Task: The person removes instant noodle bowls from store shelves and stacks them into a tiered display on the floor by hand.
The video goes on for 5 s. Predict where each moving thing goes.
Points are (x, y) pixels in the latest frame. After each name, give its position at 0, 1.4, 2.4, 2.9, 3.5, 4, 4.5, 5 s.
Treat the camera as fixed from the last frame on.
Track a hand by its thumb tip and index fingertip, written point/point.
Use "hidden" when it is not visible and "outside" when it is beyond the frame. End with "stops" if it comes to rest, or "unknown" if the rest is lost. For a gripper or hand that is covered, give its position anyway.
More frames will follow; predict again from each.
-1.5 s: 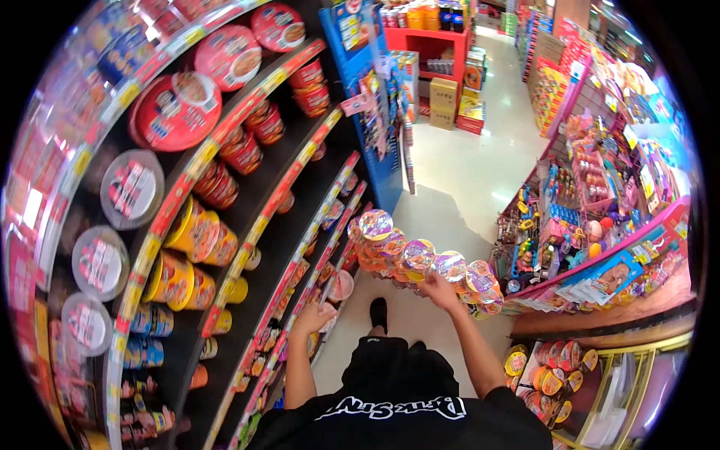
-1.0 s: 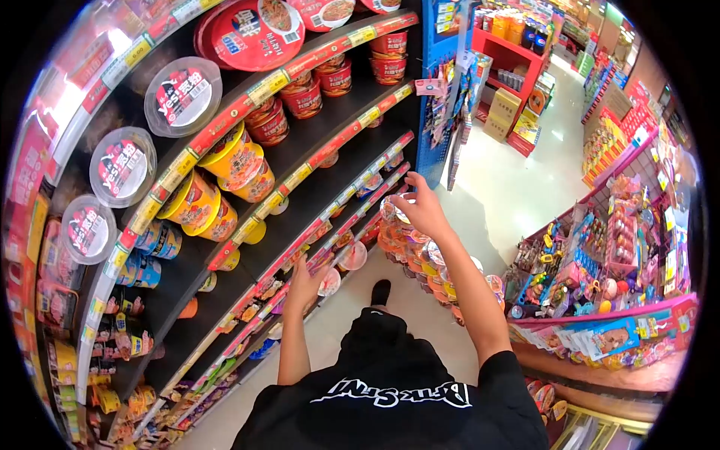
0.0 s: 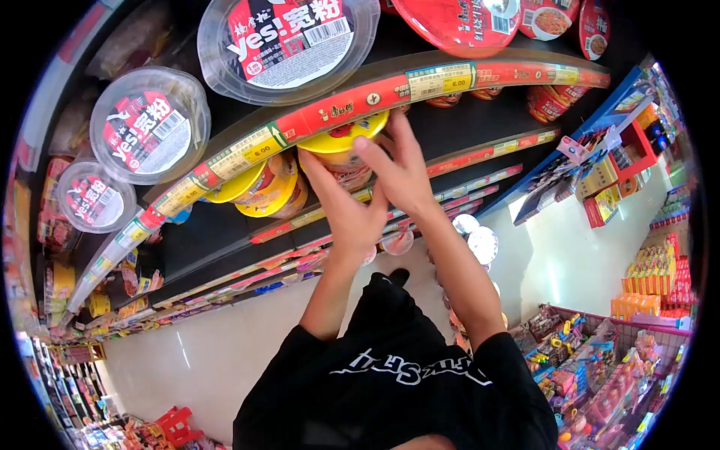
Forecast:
yellow instant noodle bowl: (343, 137) (477, 313) (481, 285) (490, 283) stops
yellow instant noodle bowl: (352, 174) (352, 174) (352, 174) (352, 174) (352, 174) (347, 148) (509, 254) (512, 335)
left hand: (386, 174)/(308, 141) (470, 317)/(467, 309) (474, 289)/(472, 276) (462, 294)/(455, 277) (353, 240)/(331, 219) (361, 200)/(318, 170) (492, 296)/(485, 263) (506, 342)/(507, 328)
right hand: (359, 142)/(375, 98) (489, 334)/(498, 329) (492, 298)/(499, 296) (495, 300)/(507, 296) (421, 228)/(439, 202) (375, 164)/(385, 145) (515, 298)/(534, 288) (508, 354)/(516, 356)

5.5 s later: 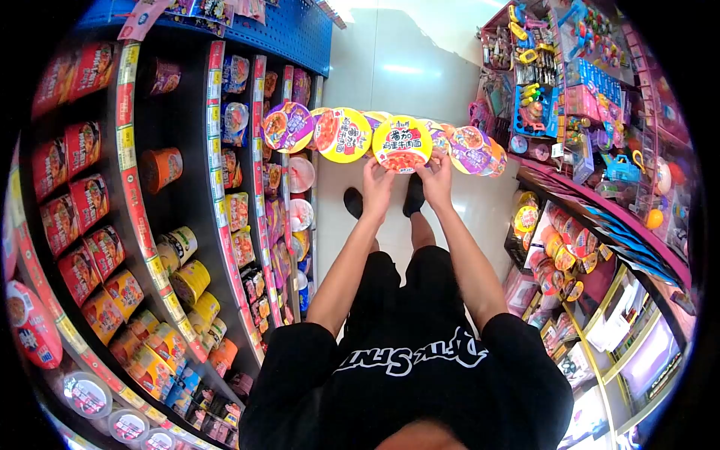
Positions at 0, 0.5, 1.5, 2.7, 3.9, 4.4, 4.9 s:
yellow instant noodle bowl: (150, 372) (150, 372) (150, 372) (339, 227) (460, 153) (465, 151) (469, 147)
left hand: (393, 171)/(379, 158) (387, 174)/(370, 157) (166, 393)/(163, 396) (313, 281)/(289, 267) (458, 187)/(439, 167) (405, 211)/(391, 194) (254, 274)/(246, 266)
right hand: (415, 165)/(429, 153) (415, 160)/(430, 149) (158, 381)/(142, 365) (373, 287)/(395, 266) (473, 171)/(480, 165) (477, 166)/(491, 155) (319, 180)/(333, 152)

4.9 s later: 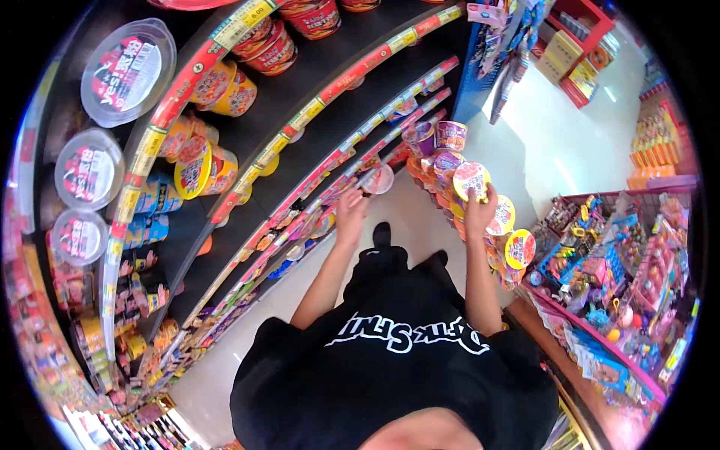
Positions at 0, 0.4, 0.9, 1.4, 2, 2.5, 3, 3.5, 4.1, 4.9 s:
purple instant noodle bowl: (451, 136) (451, 136) (451, 136) (451, 136) (451, 136) (451, 136) (481, 154) (478, 150) (470, 152) (496, 119)
left hand: (364, 199)/(356, 190) (337, 194)/(332, 187) (355, 186)/(355, 180) (420, 110)/(415, 97) (398, 101)/(393, 92) (397, 101)/(390, 92) (401, 103)/(393, 92) (397, 101)/(386, 91) (388, 102)/(380, 96) (427, 113)/(420, 98)
right hand: (472, 189)/(488, 184) (443, 188)/(459, 182) (461, 184)/(478, 180) (509, 150)/(515, 156) (485, 163)/(485, 165) (482, 163)/(484, 163) (480, 164)/(481, 163) (476, 157)/(476, 157) (468, 153)/(469, 155) (502, 125)/(503, 123)

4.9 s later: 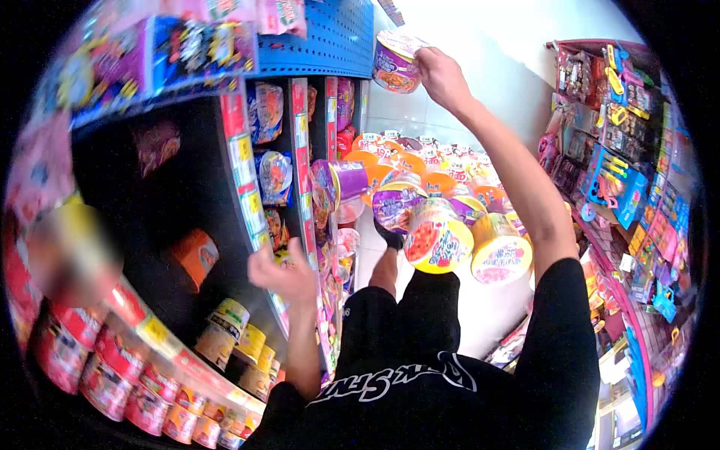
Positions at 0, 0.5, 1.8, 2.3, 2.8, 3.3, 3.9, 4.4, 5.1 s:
purple instant noodle bowl: (399, 62) (397, 162) (366, 212) (375, 222) (367, 223) stops
purple instant noodle bowl: (339, 183) (338, 179) (340, 194) (339, 195) (333, 193) (336, 195) stops
left hand: (294, 240)/(264, 244) (322, 193)/(339, 195) (348, 215)/(347, 218) (349, 216)/(346, 218) (348, 214)/(341, 216) (355, 217)/(344, 215) (350, 220)/(344, 223) stops
right hand: (420, 63)/(419, 57) (439, 204)/(436, 189) (377, 260)/(368, 247) (383, 261)/(378, 254) (377, 268)/(372, 257) (376, 263)/(367, 252) (378, 259)/(373, 253) stops

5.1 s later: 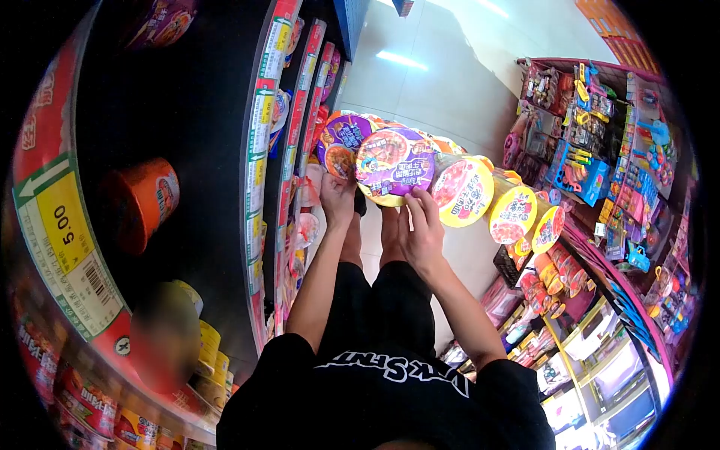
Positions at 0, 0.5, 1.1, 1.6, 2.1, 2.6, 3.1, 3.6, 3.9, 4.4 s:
yellow instant noodle bowl: hidden hidden hidden outside outside outside outside outside (525, 356) (558, 296)
purple instant noodle bowl: (343, 144) (343, 144) (344, 143) (361, 167) stops
left hand: (354, 178)/(344, 176) (347, 172)/(333, 177) (327, 168)/(315, 162) (366, 236)/(359, 228) (337, 367)/(332, 351) outside outside outside (502, 380)/(500, 363) (541, 309)/(538, 287)
right hand: (406, 208)/(408, 194) (406, 213)/(408, 196) (408, 257)/(423, 230) (445, 308)/(460, 277) (418, 361)/(420, 330) outside outside outside (528, 370)/(545, 351) (554, 307)/(561, 296)

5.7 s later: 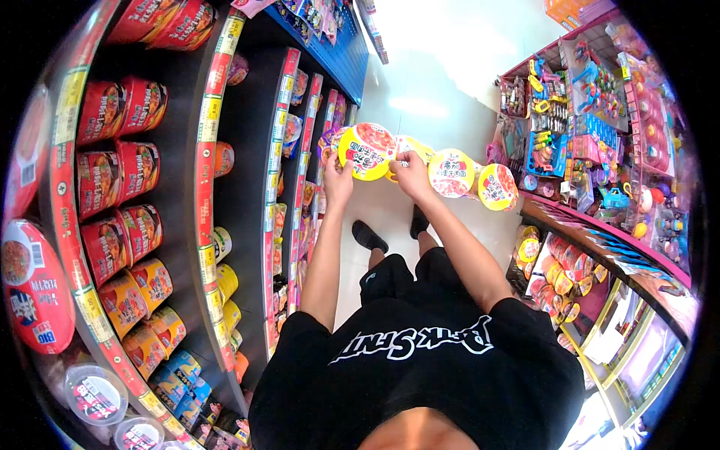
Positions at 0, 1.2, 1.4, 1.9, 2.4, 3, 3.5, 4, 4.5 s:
red instant noodle bowl: (105, 247) (131, 260) (135, 261) (140, 248) (133, 256) (438, 181) (429, 165) stops
left hand: (350, 160)/(340, 151) (169, 299)/(160, 290) (125, 302)/(118, 293) (106, 285)/(105, 270) (176, 326)/(141, 316) (419, 225)/(399, 204) (425, 195)/(408, 181) (421, 188)/(404, 177) (419, 192)/(404, 181)
right hand: (391, 162)/(397, 160) (175, 268)/(172, 239) (114, 276)/(110, 252) (104, 269)/(96, 250) (153, 292)/(147, 248) (455, 211)/(470, 195) (445, 185)/(456, 175) (439, 181)/(449, 172) (440, 182)/(449, 172)

